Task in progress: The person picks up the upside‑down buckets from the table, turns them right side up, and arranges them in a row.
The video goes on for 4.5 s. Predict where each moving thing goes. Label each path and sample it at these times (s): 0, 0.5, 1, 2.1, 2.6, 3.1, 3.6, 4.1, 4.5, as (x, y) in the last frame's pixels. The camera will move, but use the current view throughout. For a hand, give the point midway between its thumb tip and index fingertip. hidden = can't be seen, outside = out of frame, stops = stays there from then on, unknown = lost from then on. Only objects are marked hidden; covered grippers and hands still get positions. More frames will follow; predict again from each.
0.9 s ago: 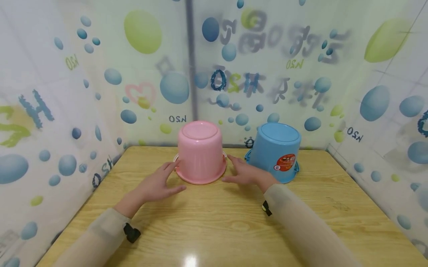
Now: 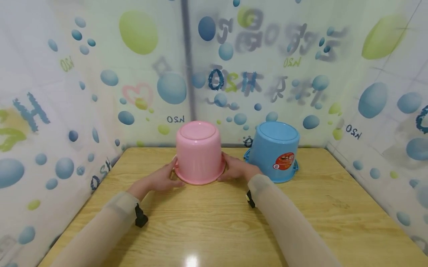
pink plastic bucket: (199, 153) (198, 148) (197, 141) (195, 131) (193, 129) (194, 140) (192, 139) (193, 151) (194, 155)
left hand: (177, 169) (175, 163) (174, 157) (166, 147) (163, 139) (162, 143) (159, 141) (162, 140) (165, 141)
right hand: (213, 163) (214, 160) (215, 152) (218, 145) (217, 145) (218, 145) (216, 142) stops

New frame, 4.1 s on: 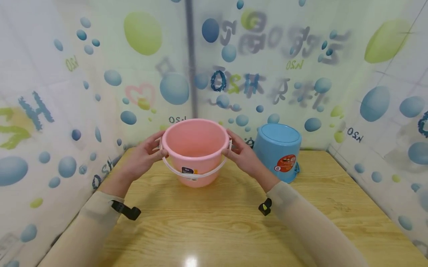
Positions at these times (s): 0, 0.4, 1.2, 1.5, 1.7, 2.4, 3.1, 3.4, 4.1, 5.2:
left hand: (164, 140) (167, 142) (166, 136) (166, 135) (167, 134) (161, 131) (169, 132) (189, 144) (225, 174) (249, 167)
right hand: (220, 139) (220, 140) (219, 132) (218, 131) (218, 129) (221, 127) (227, 142) (233, 154) (256, 176) (296, 176)

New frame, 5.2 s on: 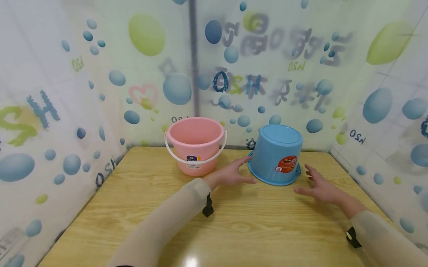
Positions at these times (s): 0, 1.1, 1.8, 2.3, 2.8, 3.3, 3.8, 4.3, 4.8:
blue plastic bucket: (277, 155) (277, 155) (276, 150) (276, 146) (276, 137) (277, 140) (278, 143) (276, 144) (274, 152)
left hand: (250, 167) (252, 164) (252, 161) (251, 156) (250, 150) (250, 144) (252, 138) (248, 134) (247, 135)
right hand: (297, 177) (290, 173) (292, 167) (294, 164) (295, 159) (301, 149) (305, 144) (303, 144) (301, 144)

